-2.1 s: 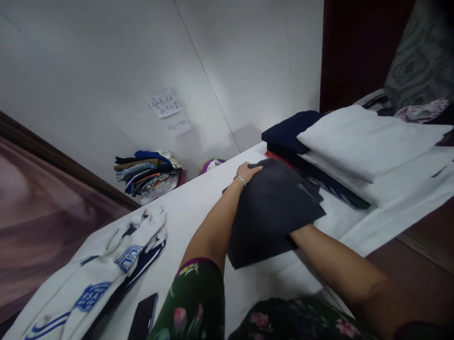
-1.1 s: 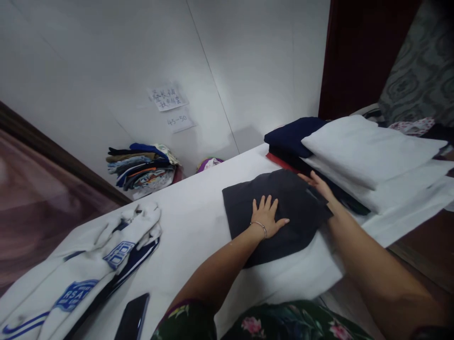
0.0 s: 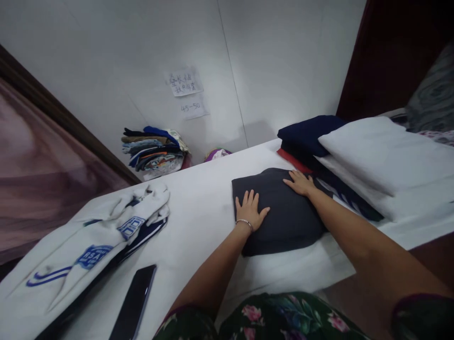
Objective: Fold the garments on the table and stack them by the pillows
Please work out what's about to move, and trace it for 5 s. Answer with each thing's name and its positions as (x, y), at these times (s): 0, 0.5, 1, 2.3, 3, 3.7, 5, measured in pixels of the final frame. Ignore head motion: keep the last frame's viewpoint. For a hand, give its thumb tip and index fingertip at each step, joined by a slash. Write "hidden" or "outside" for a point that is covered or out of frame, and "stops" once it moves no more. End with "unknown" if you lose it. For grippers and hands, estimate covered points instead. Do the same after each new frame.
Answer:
dark gray folded garment: (279, 211) (280, 210) (282, 210) (233, 221) (234, 219) (229, 222) (239, 226)
left hand: (272, 206)/(261, 193) (268, 207)/(258, 194) (243, 201)/(232, 200) (219, 263)/(216, 242) (224, 261)/(218, 235) (220, 251)/(227, 240) (223, 199)/(223, 197)
right hand: (284, 179)/(288, 172) (272, 194)/(272, 182) (309, 185)/(315, 178) (279, 253)/(271, 248) (256, 243)/(252, 236) (240, 223)/(236, 209) (236, 183)/(236, 178)

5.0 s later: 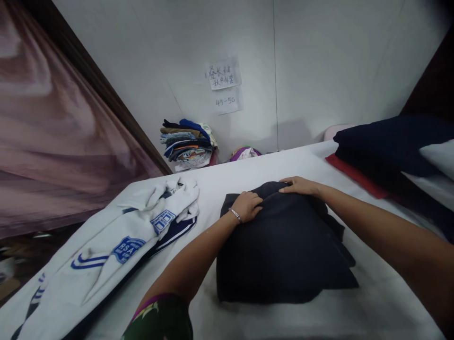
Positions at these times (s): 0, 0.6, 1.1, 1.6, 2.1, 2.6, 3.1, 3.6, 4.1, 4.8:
dark gray folded garment: (280, 246) (281, 247) (281, 248) (280, 250) (281, 245) (279, 241) (279, 240) (283, 244) (282, 236) (282, 235)
left hand: (262, 208)/(261, 205) (264, 202)/(263, 188) (265, 192)/(260, 198) (260, 196)/(250, 202) (259, 199)/(254, 191) (269, 214)/(262, 201) (258, 222)/(255, 207) (266, 294)/(268, 267) (263, 266)/(264, 254) (272, 253)/(271, 246)
right hand: (279, 192)/(277, 184) (277, 198)/(279, 199) (271, 199)/(271, 198) (266, 198)/(276, 199) (268, 193)/(276, 191) (269, 205)/(271, 197) (286, 210)/(281, 199) (321, 292)/(305, 272) (315, 272)/(298, 253) (314, 272)/(301, 254)

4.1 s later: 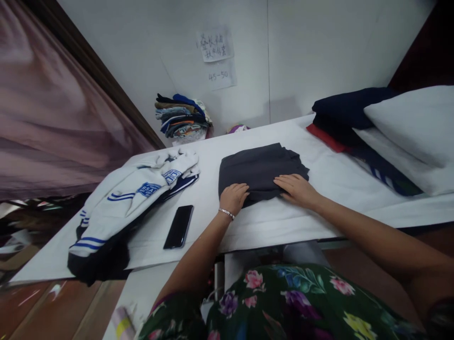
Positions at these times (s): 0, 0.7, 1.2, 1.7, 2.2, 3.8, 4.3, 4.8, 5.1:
dark gray folded garment: (261, 174) (261, 172) (261, 168) (262, 172) (262, 171) (258, 177) (259, 175) (264, 173) (262, 185)
left hand: (247, 193)/(249, 187) (254, 186)/(254, 182) (255, 182)/(254, 179) (271, 195)/(264, 176) (261, 183)/(261, 181) (225, 175)/(227, 179) (229, 173)/(234, 175) (234, 169)/(239, 170) (236, 191)/(238, 189)
right hand: (282, 193)/(271, 183) (279, 189)/(273, 181) (286, 193)/(277, 189) (283, 193)/(281, 193) (274, 207)/(264, 197) unknown

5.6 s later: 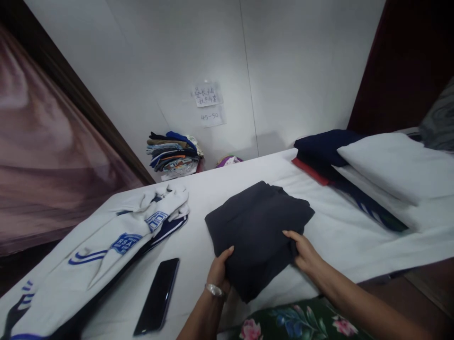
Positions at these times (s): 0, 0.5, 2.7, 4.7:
dark gray folded garment: (257, 234) (258, 214) (342, 128) hidden
left hand: (235, 249)/(236, 245) (231, 230)/(231, 224) (334, 146)/(311, 142) (96, 293)/(87, 284)
right hand: (281, 232)/(278, 228) (280, 205)/(278, 198) (345, 150)/(341, 148) unknown

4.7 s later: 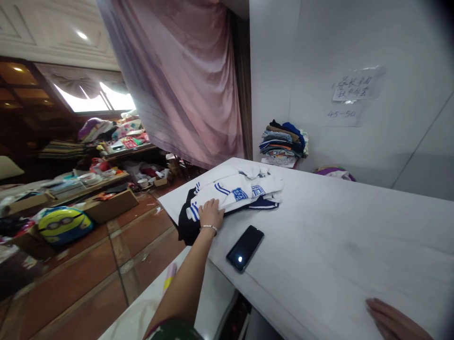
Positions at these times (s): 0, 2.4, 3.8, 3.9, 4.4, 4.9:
white jacket with blue denim panel: (236, 192) (360, 254) (309, 239) (297, 240) (286, 251) (266, 262)
left hand: (222, 209)/(219, 200) outside (283, 232)/(302, 232) (267, 224)/(278, 228) (248, 235)/(261, 241) (242, 264)/(240, 256)

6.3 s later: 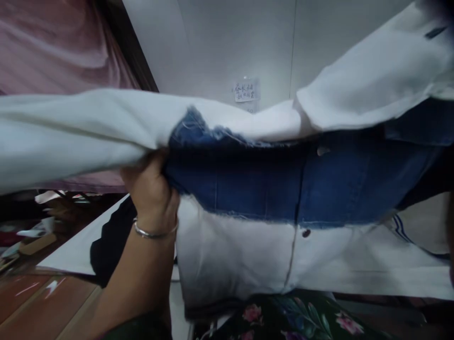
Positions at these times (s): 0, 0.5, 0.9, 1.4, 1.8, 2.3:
white jacket with blue denim panel: (294, 194) (264, 186) (261, 196) (262, 198) (263, 205) (263, 211)
left hand: (171, 143)/(158, 135) (215, 153)/(207, 151) (223, 201)/(216, 195) (226, 205)/(224, 208) (214, 217)/(206, 207) (218, 219)/(213, 208)

